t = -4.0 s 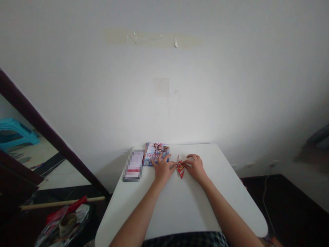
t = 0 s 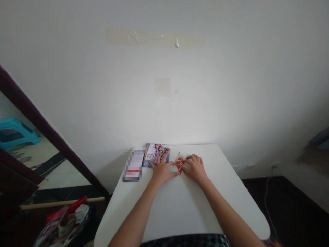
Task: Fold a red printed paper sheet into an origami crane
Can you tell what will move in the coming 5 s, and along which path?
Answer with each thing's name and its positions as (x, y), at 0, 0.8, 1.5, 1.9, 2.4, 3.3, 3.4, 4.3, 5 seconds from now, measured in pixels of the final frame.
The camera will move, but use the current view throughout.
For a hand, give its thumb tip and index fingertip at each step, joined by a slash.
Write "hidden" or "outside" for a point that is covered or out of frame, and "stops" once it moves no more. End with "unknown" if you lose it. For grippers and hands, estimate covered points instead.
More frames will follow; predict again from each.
left hand: (179, 174)/(175, 165) (178, 170)/(176, 164) (177, 168)/(177, 163) (176, 167)/(176, 165) (174, 165)/(175, 165) (175, 167)/(176, 165) (176, 166)/(176, 164) (179, 173)/(175, 165) (177, 173)/(175, 164)

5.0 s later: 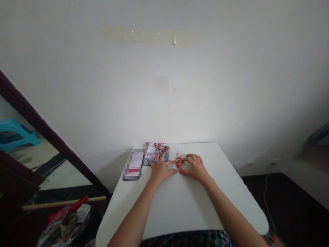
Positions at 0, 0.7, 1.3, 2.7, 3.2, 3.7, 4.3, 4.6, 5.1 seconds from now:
left hand: (177, 171)/(175, 163) (176, 170)/(175, 162) (175, 168)/(175, 164) (176, 165)/(176, 163) (176, 165)/(176, 161) (176, 167)/(177, 165) (177, 164)/(177, 165) stops
right hand: (182, 171)/(182, 161) (181, 173)/(182, 161) (186, 167)/(182, 163) (185, 163)/(185, 162) stops

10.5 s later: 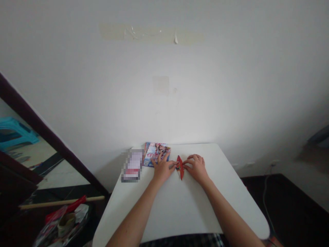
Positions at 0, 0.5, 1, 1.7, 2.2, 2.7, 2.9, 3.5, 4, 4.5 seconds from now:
left hand: (175, 166)/(177, 164) (178, 169)/(177, 165) (179, 174)/(177, 164) (180, 175)/(177, 164) (180, 174)/(177, 165) (179, 174)/(177, 163) (179, 173)/(176, 161) (175, 169)/(176, 165) stops
right hand: (184, 166)/(183, 164) (184, 168)/(183, 164) (183, 173)/(183, 164) (183, 177)/(183, 164) (183, 180)/(183, 164) (183, 181)/(183, 164) (183, 179)/(183, 163) (186, 168)/(184, 166) stops

